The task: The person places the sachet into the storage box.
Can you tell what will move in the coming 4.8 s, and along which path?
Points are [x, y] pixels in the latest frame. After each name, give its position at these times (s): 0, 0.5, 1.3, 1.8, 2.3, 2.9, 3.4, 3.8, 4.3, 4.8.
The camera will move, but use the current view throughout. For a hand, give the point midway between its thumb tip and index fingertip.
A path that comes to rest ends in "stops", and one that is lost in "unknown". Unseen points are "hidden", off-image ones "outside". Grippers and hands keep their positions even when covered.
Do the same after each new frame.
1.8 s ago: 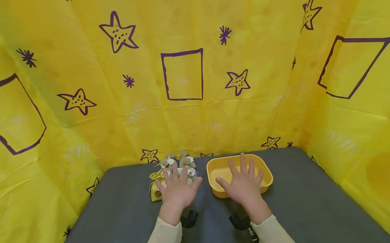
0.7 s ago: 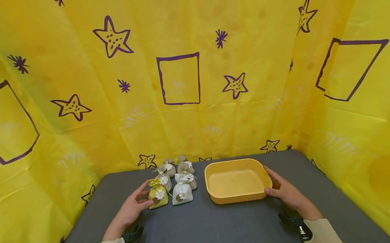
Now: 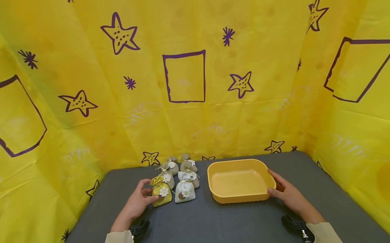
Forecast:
yellow sachet with white flower: [161, 192] [162, 194] [162, 194] [161, 195] [157, 186] [178, 170] [200, 169] [212, 169] [231, 170] [244, 172]
left hand: [152, 190] [156, 192] [157, 193] [156, 193] [151, 184] [174, 169] [197, 167] [211, 167] [230, 169] [243, 169]

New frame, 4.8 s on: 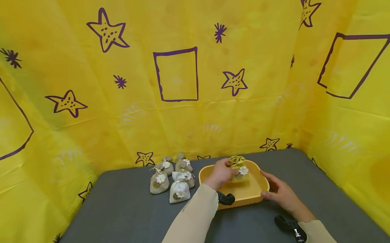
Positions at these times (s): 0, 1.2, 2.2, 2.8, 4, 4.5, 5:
yellow sachet with white flower: [239, 171] [248, 174] stops
left hand: [237, 168] [243, 169] [187, 180] [162, 184] [175, 192] [179, 194] [178, 196]

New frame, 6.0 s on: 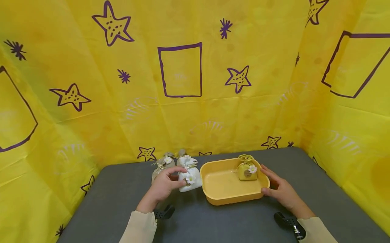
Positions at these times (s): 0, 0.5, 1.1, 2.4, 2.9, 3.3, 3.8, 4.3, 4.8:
pale blue-white sachet with flower: [190, 178] [205, 166] [223, 166] [231, 173] stops
left hand: [185, 180] [200, 168] [220, 167] [227, 174] [226, 171] [221, 173] [196, 184] [153, 181] [146, 178]

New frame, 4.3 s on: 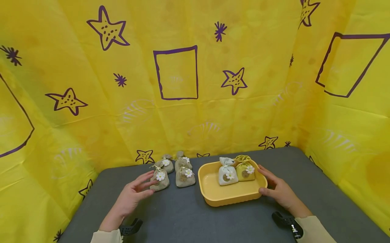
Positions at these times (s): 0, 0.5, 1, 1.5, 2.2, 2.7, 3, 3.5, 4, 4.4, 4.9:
beige burlap sachet with flower: [160, 180] [160, 180] [160, 180] [161, 180] [166, 183] [173, 177] [184, 176] [203, 174] [209, 172] [210, 172] [211, 176]
left hand: [151, 184] [144, 181] [151, 178] [157, 182] [162, 183] [167, 176] [178, 175] [198, 173] [204, 170] [205, 169] [207, 172]

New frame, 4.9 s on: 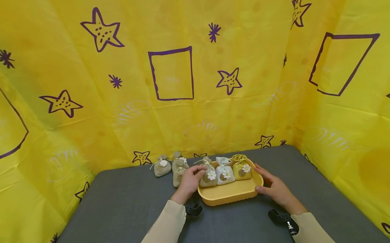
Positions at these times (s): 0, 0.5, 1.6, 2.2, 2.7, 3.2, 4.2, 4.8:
beige burlap sachet with flower: [178, 178] [178, 178] [178, 178] [183, 178] [184, 179] [185, 182] [189, 201] [191, 205]
left hand: [204, 171] [203, 174] [170, 174] [172, 174] [178, 178] [182, 183] [189, 202] [188, 205]

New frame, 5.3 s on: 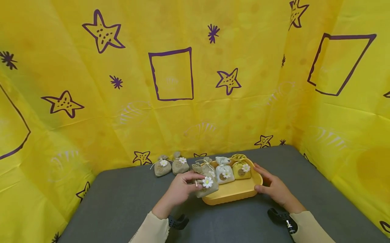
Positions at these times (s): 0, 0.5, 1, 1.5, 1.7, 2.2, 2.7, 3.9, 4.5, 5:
beige burlap sachet with flower: [206, 183] [229, 180] [241, 178] [245, 180] stops
left hand: [202, 184] [226, 180] [239, 179] [243, 179] [244, 180] [245, 181] [242, 185] [157, 190] [149, 174] [154, 169]

